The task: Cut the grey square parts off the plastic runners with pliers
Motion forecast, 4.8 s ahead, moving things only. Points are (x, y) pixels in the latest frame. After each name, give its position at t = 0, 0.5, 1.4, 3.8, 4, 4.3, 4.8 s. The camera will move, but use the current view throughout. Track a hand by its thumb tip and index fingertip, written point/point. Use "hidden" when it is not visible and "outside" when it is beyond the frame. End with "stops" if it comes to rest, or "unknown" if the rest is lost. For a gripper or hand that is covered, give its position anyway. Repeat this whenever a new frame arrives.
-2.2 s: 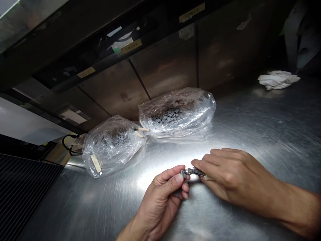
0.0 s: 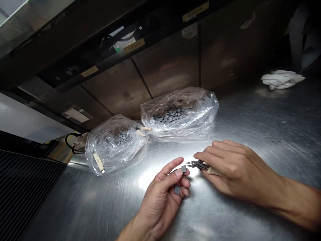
left hand: (184, 171)/(183, 160) (189, 175)/(187, 168) (188, 171)/(189, 164) unknown
right hand: (203, 164)/(197, 163) (203, 163)/(198, 163) (203, 166)/(205, 169) unknown

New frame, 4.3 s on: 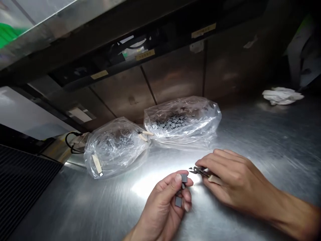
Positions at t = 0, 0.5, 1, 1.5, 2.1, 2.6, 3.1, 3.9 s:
small metal cutting pliers: (203, 172) (202, 171) (204, 168) (202, 175) (200, 181) stops
left hand: (186, 174)/(188, 173) (190, 177)/(190, 176) (185, 176)/(186, 172) (182, 174)/(184, 176) (181, 173)/(185, 180) (186, 176)/(192, 179) stops
right hand: (208, 171)/(199, 170) (207, 169)/(203, 173) (209, 169)/(204, 168) (205, 175)/(199, 173) (204, 178)/(202, 181) (204, 176)/(201, 177) (209, 174)/(203, 177) (210, 174)/(200, 172)

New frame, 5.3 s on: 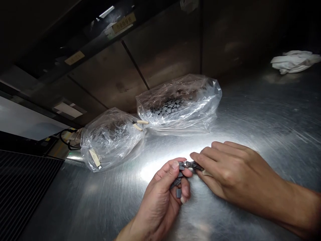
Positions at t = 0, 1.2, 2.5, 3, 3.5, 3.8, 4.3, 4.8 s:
small metal cutting pliers: (195, 165) (195, 170) (196, 170) (198, 159) stops
right hand: (200, 162)/(194, 162) (199, 167)/(199, 172) (200, 169)/(196, 170) (203, 160)/(196, 158) (203, 159)/(199, 161) (202, 160)/(201, 164) stops

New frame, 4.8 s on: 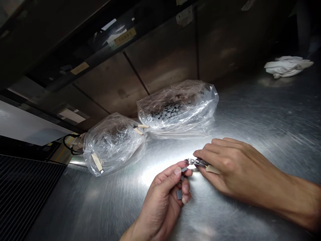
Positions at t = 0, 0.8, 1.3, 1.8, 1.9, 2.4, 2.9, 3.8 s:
small metal cutting pliers: (199, 162) (199, 162) (199, 162) (199, 162) (199, 161) (198, 150) (198, 152) (201, 151)
bunch of grey square plastic parts: (181, 181) (180, 179) (179, 180) (178, 180) (178, 179) (160, 168) hidden hidden
left hand: (183, 168)/(187, 164) (185, 171)/(184, 164) (187, 173)/(185, 164) (186, 173)/(184, 163) (186, 172)/(184, 162) (164, 150)/(165, 156) (157, 93)/(157, 93) (184, 153)/(185, 166)
right hand: (201, 162)/(202, 165) (200, 162)/(199, 163) (201, 163)/(196, 161) (201, 162)/(198, 161) (201, 161)/(197, 160) (200, 152)/(201, 150) (198, 152)/(200, 149) (198, 154)/(192, 140)

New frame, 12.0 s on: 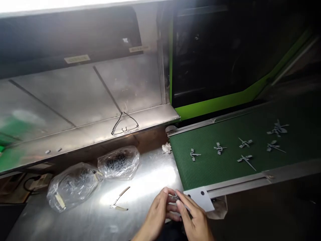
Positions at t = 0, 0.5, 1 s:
small grey plastic piece: (177, 198) (190, 175) (200, 158)

